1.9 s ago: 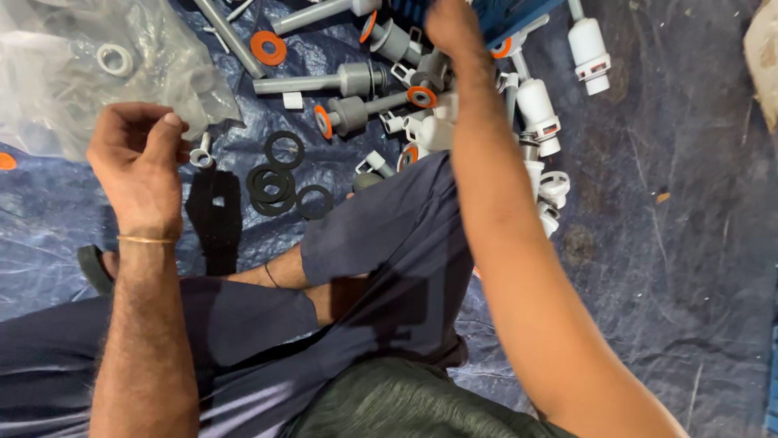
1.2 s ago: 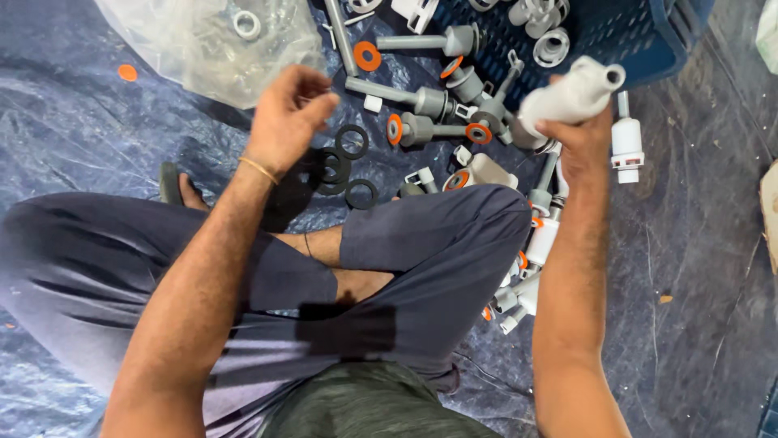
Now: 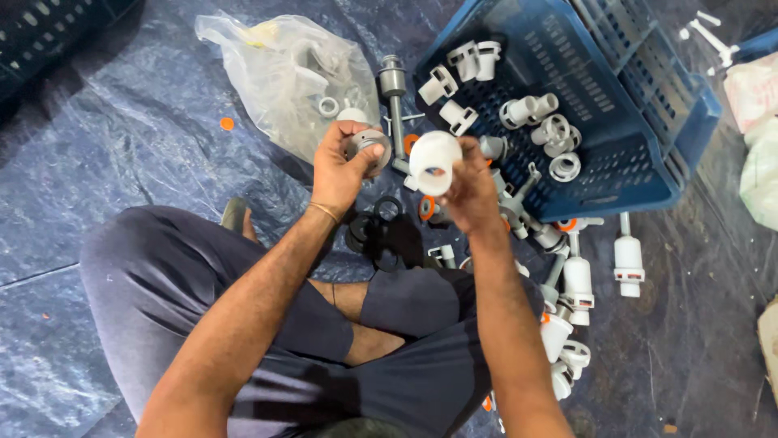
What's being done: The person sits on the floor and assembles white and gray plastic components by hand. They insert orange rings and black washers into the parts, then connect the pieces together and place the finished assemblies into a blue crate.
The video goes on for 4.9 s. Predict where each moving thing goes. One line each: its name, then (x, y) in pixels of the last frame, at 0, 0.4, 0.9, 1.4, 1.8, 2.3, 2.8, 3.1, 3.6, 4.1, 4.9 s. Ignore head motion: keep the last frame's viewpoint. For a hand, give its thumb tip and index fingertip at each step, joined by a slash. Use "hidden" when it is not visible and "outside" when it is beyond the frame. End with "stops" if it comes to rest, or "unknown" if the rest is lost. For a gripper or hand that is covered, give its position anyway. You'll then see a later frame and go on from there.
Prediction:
white valve body with gray stem: (362, 139) (372, 135) (367, 130) (398, 155) (375, 158) (390, 154) (385, 151) (385, 151) (388, 156) (385, 152) (391, 157)
white slotted outlet cap: (434, 162) (401, 248) stops
orange ring: (411, 145) (411, 145) (413, 145) (466, 127) (406, 179) (400, 179) (396, 175) (393, 175) (395, 183) (391, 176) (385, 183)
left hand: (380, 148)/(366, 132) (360, 143)/(365, 134) (344, 125)/(362, 121) (390, 176)/(391, 131) (389, 187)/(396, 156) (404, 190)/(400, 175) (394, 169)/(386, 166) (390, 171)/(383, 166) (392, 173)/(389, 166) (390, 170)/(381, 165) (386, 167)/(378, 154)
right hand: (456, 161)/(456, 147) (393, 236)/(401, 232) (412, 146)/(417, 137) (464, 134)/(461, 127) (419, 182)/(419, 173) (408, 182)/(412, 176) (403, 185)/(414, 181) (401, 184)/(414, 187) (409, 183)/(417, 189) (399, 185)/(414, 191) (401, 188)/(410, 193)

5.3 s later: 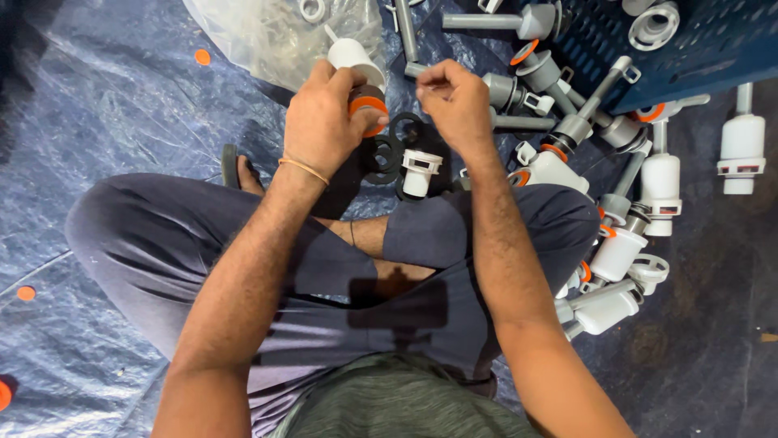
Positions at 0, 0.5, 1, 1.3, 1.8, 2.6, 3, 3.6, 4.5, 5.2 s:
white valve body with gray stem: (354, 67) (323, 34) (333, 25) (344, 16) (342, 25) (353, 38) (364, 33) (404, 27) (335, 100) (332, 97)
white slotted outlet cap: (419, 172) (413, 167) (395, 98) (400, 101) (397, 112) (389, 121) (383, 122) (416, 108) (382, 135) (371, 143)
orange ring: (368, 114) (318, 60) (381, 57) (392, 76) (394, 88) hidden hidden hidden (383, 143) (374, 150)
left hand: (384, 113)/(357, 77) (323, 41)/(299, 26) (391, 89)/(379, 44) (399, 92)/(392, 57) (398, 97)/(389, 64) (388, 94)/(390, 81) (387, 99)/(390, 83) (398, 145)/(390, 115) (336, 59)/(318, 53) (339, 61)/(315, 43)
right hand: (419, 94)/(417, 85) (414, 162)/(409, 140) (418, 79)/(413, 52) (426, 81)/(414, 59) (415, 93)/(409, 67) (405, 97)/(401, 83) (400, 102)/(399, 89) (391, 142)/(407, 67) (352, 161)/(369, 126) (338, 163)/(352, 132)

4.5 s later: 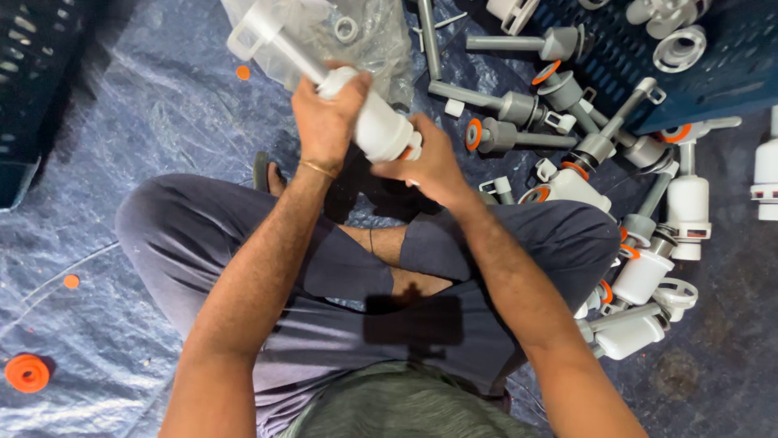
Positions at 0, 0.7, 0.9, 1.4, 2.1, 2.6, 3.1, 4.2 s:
white valve body with gray stem: (362, 112) (360, 110) (367, 115) (377, 119) (386, 137) (372, 110) (373, 100) (369, 74)
white slotted outlet cap: (405, 146) (395, 153) (395, 176) (393, 180) (397, 198) (392, 169) (397, 144) (397, 10)
orange ring: (406, 153) (397, 161) (384, 180) hidden hidden hidden hidden (388, 47)
left hand: (365, 75)/(349, 69) (368, 76)/(347, 60) (375, 93)/(363, 63) (395, 124)/(389, 80) (398, 155)/(407, 102) (402, 122)/(388, 86) (413, 116)/(378, 79) (395, 106)/(363, 57)
right hand: (375, 169)/(393, 138) (362, 172)/(377, 143) (399, 170)/(374, 164) (390, 198)/(369, 170) (392, 216)/(367, 188) (374, 192)/(372, 149) (366, 165)/(384, 128) (431, 150)/(428, 146)

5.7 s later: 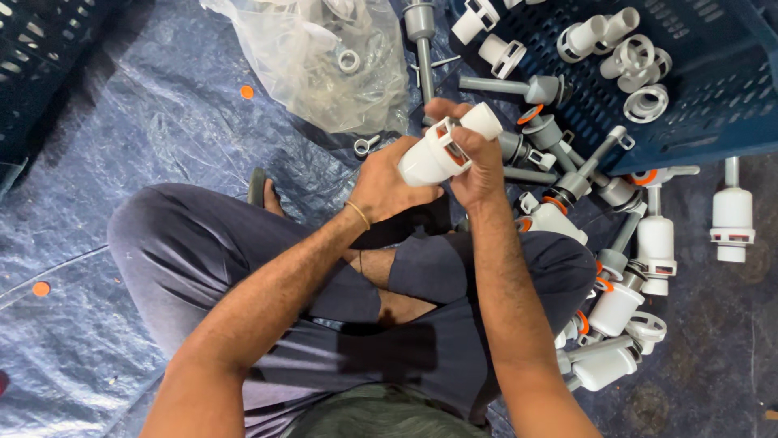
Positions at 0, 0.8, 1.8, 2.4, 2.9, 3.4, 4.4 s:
white valve body with gray stem: (424, 163) outside hidden hidden hidden hidden hidden
white valve body with gray stem: (615, 308) (615, 308) (615, 308) (615, 308) (615, 308) (611, 333) (422, 197)
left hand: (435, 193)/(427, 153) outside (318, 81)/(312, 80) (332, 108)/(326, 102) (348, 126)/(352, 119) (370, 137)/(368, 132) (399, 174)/(393, 140)
right hand: (460, 133)/(457, 111) (461, 113)/(458, 118) (473, 146)/(477, 124) (452, 177)/(453, 169) (580, 190)/(601, 175) (609, 304)/(643, 315) (475, 208)/(487, 189)

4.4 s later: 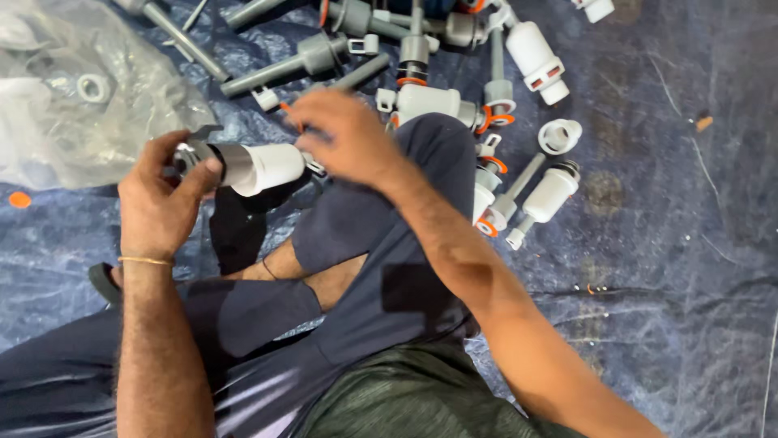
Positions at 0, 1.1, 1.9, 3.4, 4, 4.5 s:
white valve body with gray stem: (253, 168) (166, 123) hidden (201, 161) (195, 131) (179, 144)
gray plunger with orange seal: hidden outside (396, 24) (199, 12) stops
orange ring: outside outside outside outside (232, 158) (229, 168)
orange ring: hidden hidden hidden outside (238, 160) (236, 170)
left hand: (212, 163)/(179, 135) (128, 96)/(100, 101) (243, 125)/(239, 106) outside (237, 178)/(209, 167) (221, 180)/(203, 181)
right hand: (312, 141)/(305, 115) outside (376, 54)/(379, 25) (262, 153)/(252, 149) (254, 155)/(256, 161) (250, 165)/(251, 165)

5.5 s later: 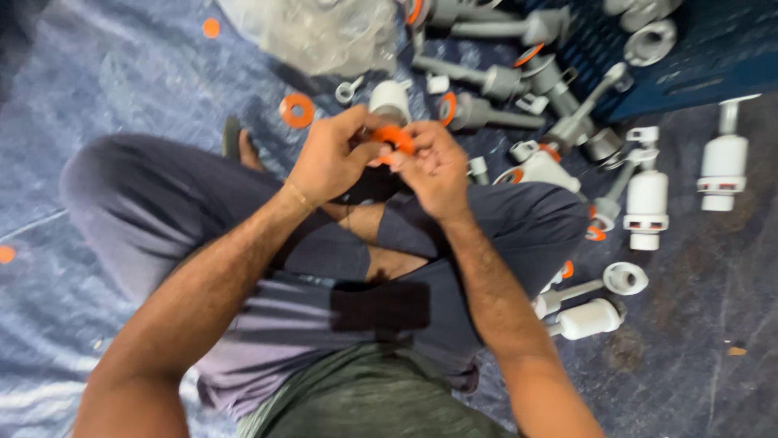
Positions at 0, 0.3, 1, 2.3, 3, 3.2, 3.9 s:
left hand: (380, 149)/(381, 133) (375, 131)/(391, 124) (383, 128)/(384, 132) (384, 141)/(378, 131) (391, 129)/(378, 127) (387, 126)/(377, 120) (383, 130)/(377, 123)
right hand: (401, 156)/(406, 150) (403, 148)/(414, 146) (397, 148)/(419, 154) (408, 146)/(426, 152) (414, 134)/(419, 140) (411, 135)/(417, 142) (396, 143)/(395, 134)

